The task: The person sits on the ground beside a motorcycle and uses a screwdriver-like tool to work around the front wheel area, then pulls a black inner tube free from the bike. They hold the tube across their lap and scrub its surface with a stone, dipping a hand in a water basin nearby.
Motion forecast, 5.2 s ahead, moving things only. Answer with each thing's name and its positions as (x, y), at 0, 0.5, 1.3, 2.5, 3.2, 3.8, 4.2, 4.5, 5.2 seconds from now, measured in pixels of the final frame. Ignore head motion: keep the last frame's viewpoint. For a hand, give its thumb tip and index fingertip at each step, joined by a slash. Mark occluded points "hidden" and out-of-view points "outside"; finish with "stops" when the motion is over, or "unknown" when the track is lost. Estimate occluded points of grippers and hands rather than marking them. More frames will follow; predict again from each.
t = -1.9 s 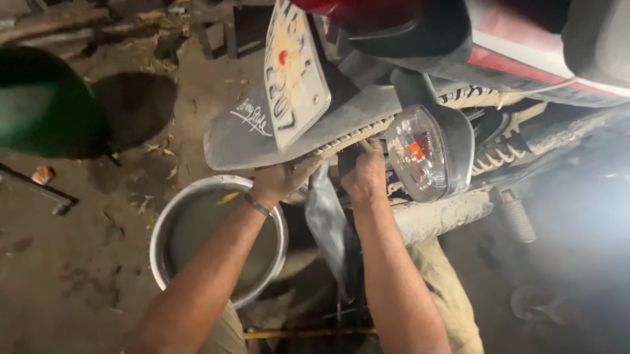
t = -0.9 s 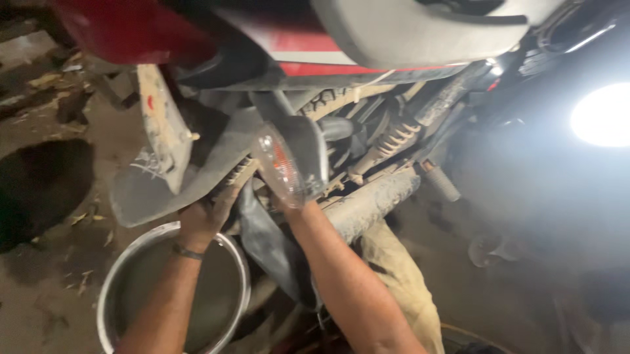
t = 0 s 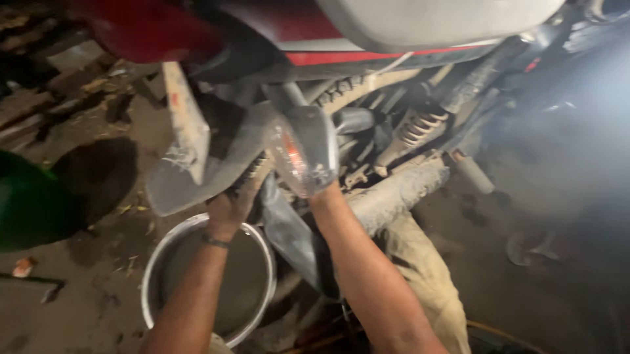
black rubber inner tube: (292, 236) (290, 238) (287, 246) (291, 250) (307, 266) (307, 266) (307, 266) (307, 266) (324, 275)
long metal T-handle wrench: hidden hidden hidden hidden hidden (205, 219) (225, 305) (200, 276) (203, 245)
flat metal tire lever: hidden hidden hidden hidden (362, 308) (348, 337) (342, 307) stops
left hand: (258, 181)/(248, 164) (256, 184)/(244, 166) (248, 188)/(239, 172) (234, 181)/(226, 165) unknown
right hand: (288, 135)/(276, 129) (287, 136)/(275, 130) (289, 141)/(277, 138) (283, 150)/(278, 147) (360, 303)/(361, 298) (328, 298)/(331, 295) (271, 311)/(287, 313) (296, 292)/(310, 272) (275, 284)/(280, 267)

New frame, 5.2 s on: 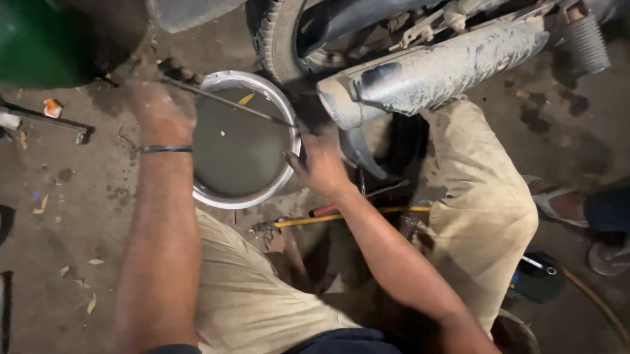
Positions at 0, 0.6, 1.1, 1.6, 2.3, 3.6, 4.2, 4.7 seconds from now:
black rubber inner tube: (354, 146) (364, 148) (364, 148) (366, 151) (374, 139) (382, 9) (349, 10) (356, 8)
long metal T-handle wrench: (222, 100) (249, 101) (234, 93) (150, 52) hidden hidden hidden hidden
left hand: (134, 61)/(157, 59) (213, 66)/(217, 69) (232, 79)/(236, 86) (156, 27)/(168, 22) outside (179, 33)/(181, 44) (277, 85)/(260, 87) (255, 7)/(264, 3)
right hand: (298, 151)/(305, 135) (294, 142)/(292, 132) (285, 143)/(287, 131) (309, 129)/(310, 110) (290, 71)/(308, 41) (298, 54)/(296, 30) (281, 71)/(298, 39) (300, 64)/(305, 49)

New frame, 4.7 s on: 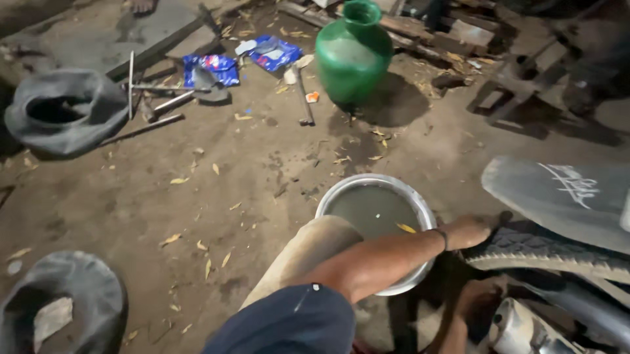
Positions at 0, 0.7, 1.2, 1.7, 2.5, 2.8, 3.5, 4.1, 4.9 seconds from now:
black rubber inner tube: (576, 300) (570, 299) (551, 289) (428, 315) (492, 352) outside (495, 340) outside outside
left hand: (511, 220)/(512, 221) (508, 215)/(510, 218) (511, 217)/(507, 217) (485, 280)/(479, 279) (539, 317)/(509, 291) (535, 315)/(504, 284) (502, 295)/(477, 276) (519, 313)/(487, 287) outside
right hand: (486, 268)/(499, 266) (501, 264)/(505, 266) (452, 274)/(456, 280) outside outside outside outside outside outside

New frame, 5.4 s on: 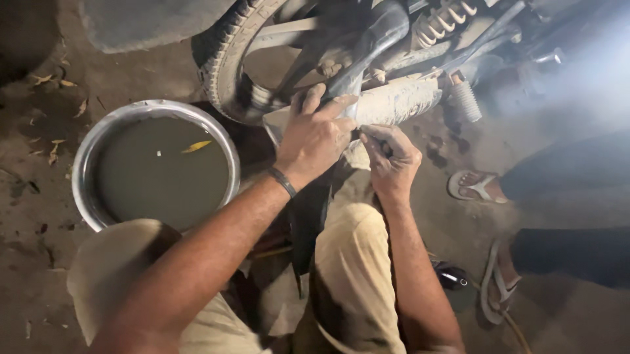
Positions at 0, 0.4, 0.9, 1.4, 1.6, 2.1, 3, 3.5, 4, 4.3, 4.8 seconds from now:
black rubber inner tube: (335, 103) (338, 102) (343, 95) (343, 92) (351, 88) (349, 86) (348, 91) (348, 91) (345, 99) (318, 182) (319, 170)
small valve core tool: (372, 138) (375, 145) (385, 132) (379, 134) (381, 138) (371, 134) (377, 133) (381, 140) (383, 144) hidden hidden
yellow air hose: (271, 253) (271, 253) (271, 253) (271, 253) (271, 253) (271, 253) (271, 253) (271, 253) (271, 253) (271, 253) (384, 249)
left hand: (346, 134)/(351, 128) (354, 136)/(354, 128) (356, 137)/(354, 128) (353, 136)/(355, 129) (352, 135)/(361, 133) (355, 132)/(363, 128) (351, 131)/(362, 130) (349, 131)/(361, 131) (350, 134)/(360, 124) (332, 142)/(339, 131) (325, 130)/(339, 120)
right hand: (363, 136)/(367, 128) (380, 148)/(376, 135) (399, 137)/(403, 128) (388, 136)/(393, 132) (387, 128)/(398, 145) (374, 134)/(385, 137) (371, 137)/(386, 137) (369, 135)/(385, 136) (382, 133)/(393, 131) (429, 187)/(428, 187) (375, 235)/(383, 242)

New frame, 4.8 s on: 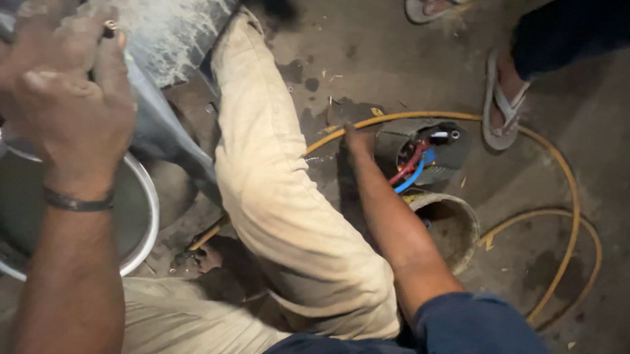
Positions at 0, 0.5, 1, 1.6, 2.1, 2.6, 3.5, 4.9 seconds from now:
black rubber inner tube: (157, 123) (175, 118) (175, 118) (175, 118) (147, 77) (182, 54) (189, 58) outside
yellow air hose: (359, 125) (325, 159) (257, 226) (195, 220) (198, 201) hidden hidden (427, 148)
left hand: (102, 63)/(103, 30) outside (196, 241)/(180, 230) (105, 260)/(103, 249) (115, 122)/(87, 77) (151, 46)/(149, 21) (141, 18)/outside (116, 28)/outside
right hand: (342, 117)/(355, 118) (288, 43)/(300, 27) outside (159, 236)/(126, 219) (189, 242)/(179, 223) (276, 191)/(268, 165) unknown

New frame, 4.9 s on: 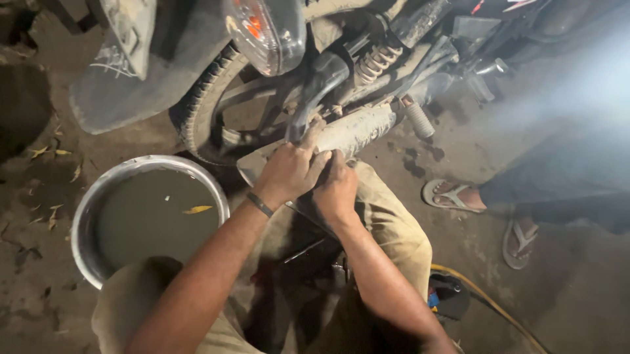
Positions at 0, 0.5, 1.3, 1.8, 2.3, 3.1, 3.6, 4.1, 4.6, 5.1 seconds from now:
black rubber inner tube: (300, 133) (307, 132) (311, 108) (297, 126) (309, 132) (320, 142) (296, 170) (293, 168) stops
yellow air hose: (463, 280) (449, 275) hidden hidden hidden hidden (335, 242) stops
left hand: (327, 152)/(319, 115) (325, 158)/(323, 134) (333, 144)/(334, 125) (305, 156)/(284, 132) (322, 155)/(304, 147) (314, 153)/(294, 155) (326, 163)/(316, 143) (325, 170)/(316, 150) (320, 167)/(312, 144) (318, 169)/(310, 145)
right hand: (322, 167)/(329, 155) (321, 171)/(330, 158) (324, 154)/(334, 139) (298, 152)/(292, 144) (316, 148)/(309, 138) (321, 155)/(312, 150) (314, 170)/(310, 155) (311, 171)/(305, 159) (309, 165)/(300, 159) (309, 171)/(305, 158)

